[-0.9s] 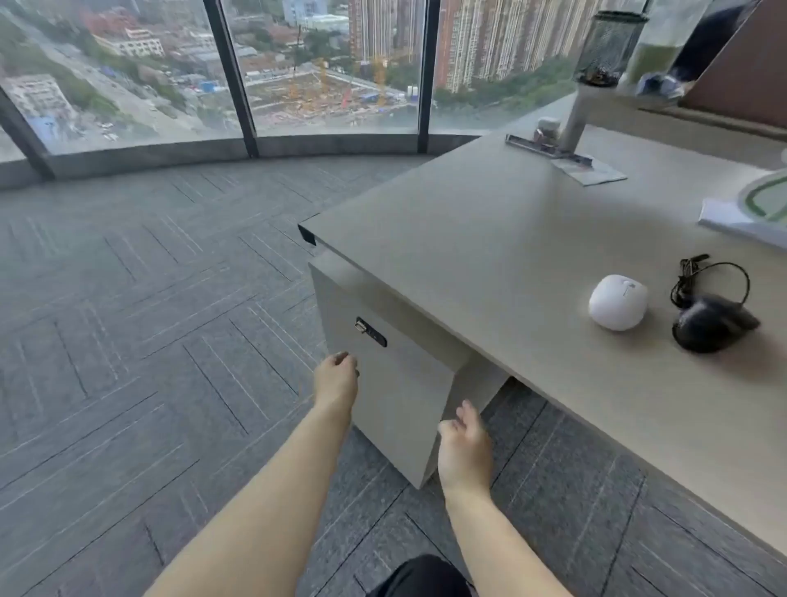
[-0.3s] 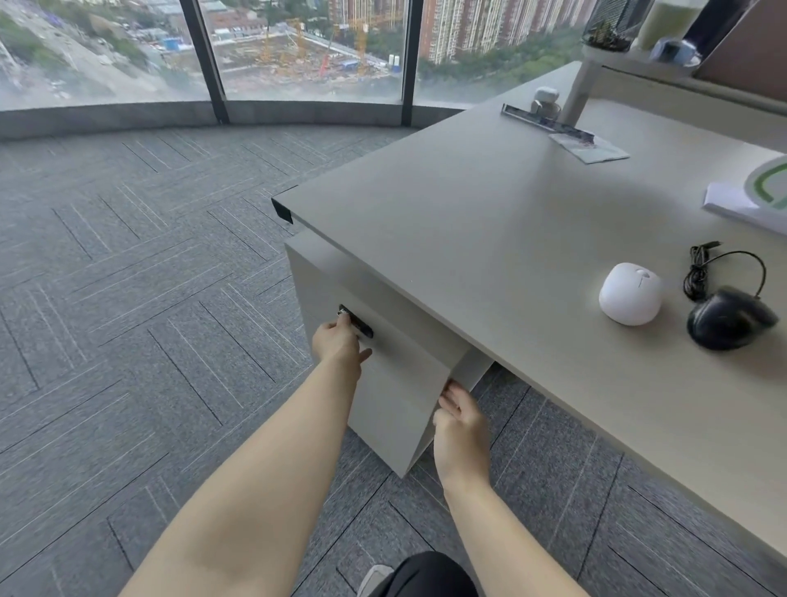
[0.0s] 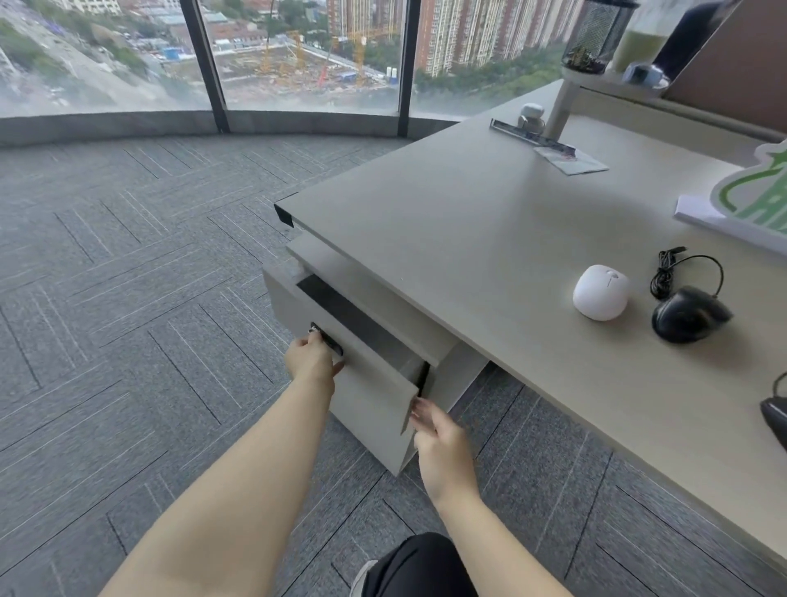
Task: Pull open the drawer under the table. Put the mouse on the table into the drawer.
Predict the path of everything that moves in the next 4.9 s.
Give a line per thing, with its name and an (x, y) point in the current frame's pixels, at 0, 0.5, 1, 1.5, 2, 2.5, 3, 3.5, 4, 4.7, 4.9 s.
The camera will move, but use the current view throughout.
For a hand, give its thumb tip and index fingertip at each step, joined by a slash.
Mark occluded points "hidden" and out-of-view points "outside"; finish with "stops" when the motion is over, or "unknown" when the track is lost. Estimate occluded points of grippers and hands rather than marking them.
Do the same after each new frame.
grey desk drawer: (348, 338) (283, 406) (265, 403) stops
round white mouse: (601, 293) (601, 293) (601, 293) (609, 285) (514, 226) (210, 328) (264, 383) stops
black wired mouse: (689, 315) (689, 315) (689, 315) (670, 318) (679, 251) (371, 285) (340, 368) (343, 396) stops
black wired mouse: (777, 418) (777, 418) (777, 418) (777, 418) (777, 418) (777, 418) (777, 418) (777, 418) (762, 430) (655, 304) (563, 203)
slim white mouse: hidden hidden outside outside outside hidden hidden hidden outside outside (785, 301)
left hand: (317, 337)/(323, 341) (160, 452)/(173, 449) (210, 390)/(225, 370) (618, 295)/(598, 256) (527, 247)/(501, 210) (228, 337)/(196, 315) (275, 394)/(261, 375) (326, 305)/(330, 290) outside (769, 359)/(726, 290) (689, 258)/(649, 172)
right hand: (417, 430)/(406, 400) outside/(245, 593) (493, 429)/(470, 394) (673, 286)/(689, 276) (673, 267)/(657, 225) (358, 303)/(358, 239) (326, 401)/(336, 367) (390, 331)/(384, 310) outside outside outside

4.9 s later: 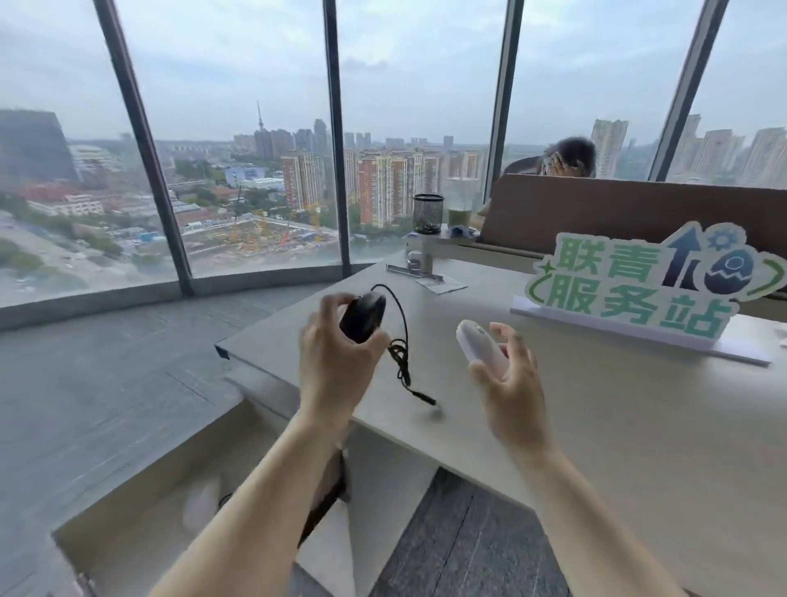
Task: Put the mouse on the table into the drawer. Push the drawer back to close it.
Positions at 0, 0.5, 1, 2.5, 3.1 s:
grey desk drawer: (184, 511) (184, 511) (184, 511) (231, 479) (283, 431)
black wired mouse: (363, 316) (155, 445) hidden (230, 497) hidden
slim white mouse: (481, 348) (238, 470) hidden (273, 475) hidden
left hand: (382, 333)/(360, 300) (159, 460)/(140, 433) (166, 572)/(152, 554) (179, 509)/(203, 495) (263, 436)/(283, 437)
right hand: (476, 363)/(486, 325) (227, 484)/(233, 458) (215, 557)/(225, 526) (239, 565)/(263, 541) (325, 466)/(351, 456)

